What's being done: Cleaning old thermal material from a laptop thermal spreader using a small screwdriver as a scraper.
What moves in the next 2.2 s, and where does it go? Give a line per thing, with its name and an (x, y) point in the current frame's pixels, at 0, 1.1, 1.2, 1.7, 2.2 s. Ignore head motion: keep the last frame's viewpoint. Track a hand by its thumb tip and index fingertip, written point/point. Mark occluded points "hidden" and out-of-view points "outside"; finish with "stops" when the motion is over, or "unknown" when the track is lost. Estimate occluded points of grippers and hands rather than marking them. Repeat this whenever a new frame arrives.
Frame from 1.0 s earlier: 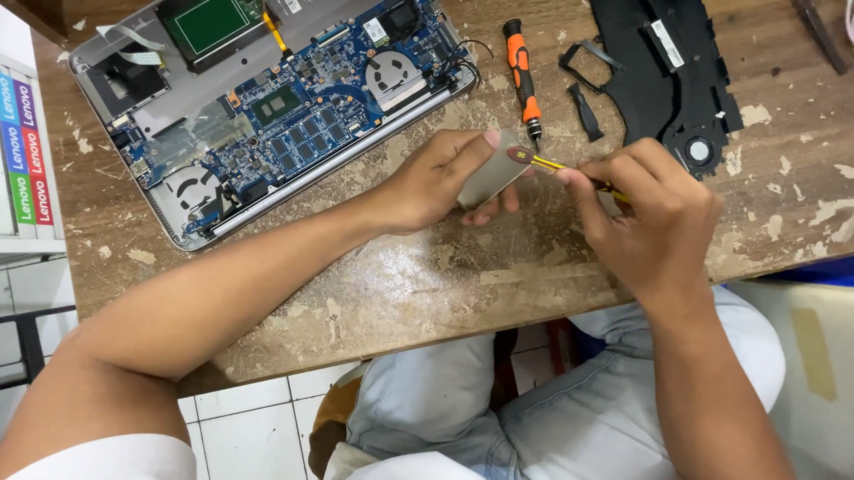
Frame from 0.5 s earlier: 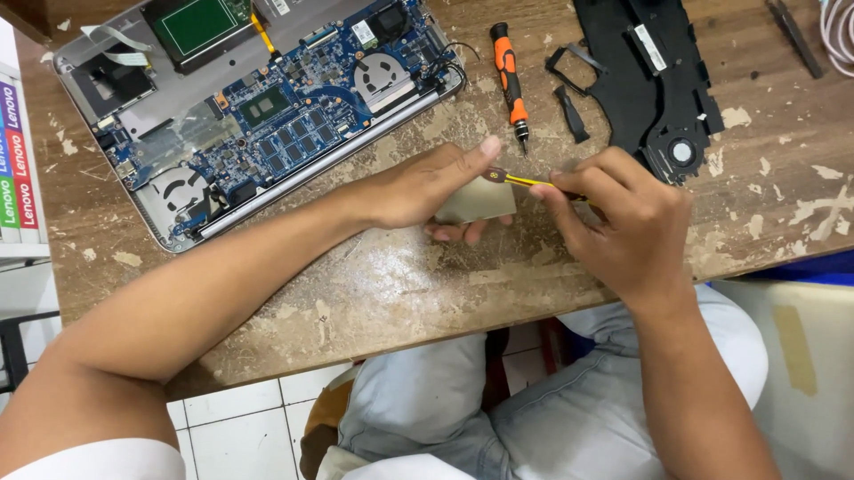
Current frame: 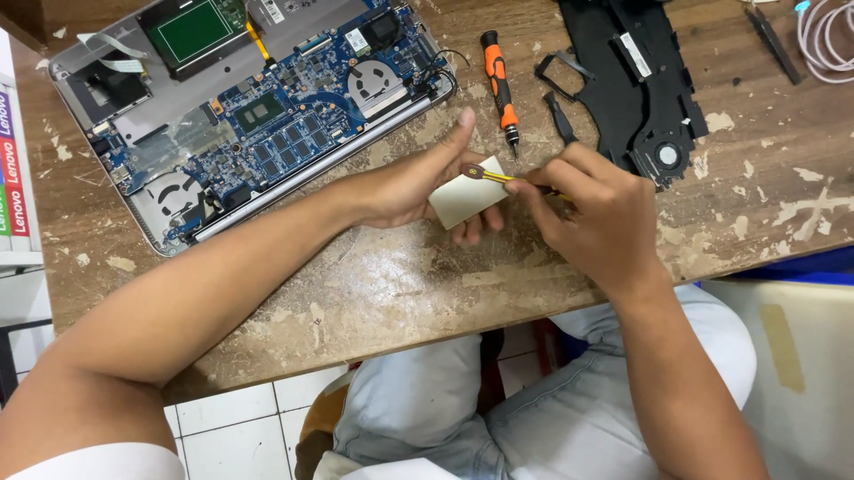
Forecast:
small rectangular metal thermal spreader plate: (467, 195) (478, 174) stops
small yellow and black screwdriver scraper: (500, 179) (468, 207) (479, 209) (487, 203) (481, 212)
left hand: (470, 116)/(507, 201) (474, 161)/(500, 155) (476, 157)/(496, 157) stops
right hand: (514, 176)/(532, 187) (481, 207)/(499, 208) (492, 207)/(507, 206) (499, 198)/(519, 202) (494, 206)/(511, 212)

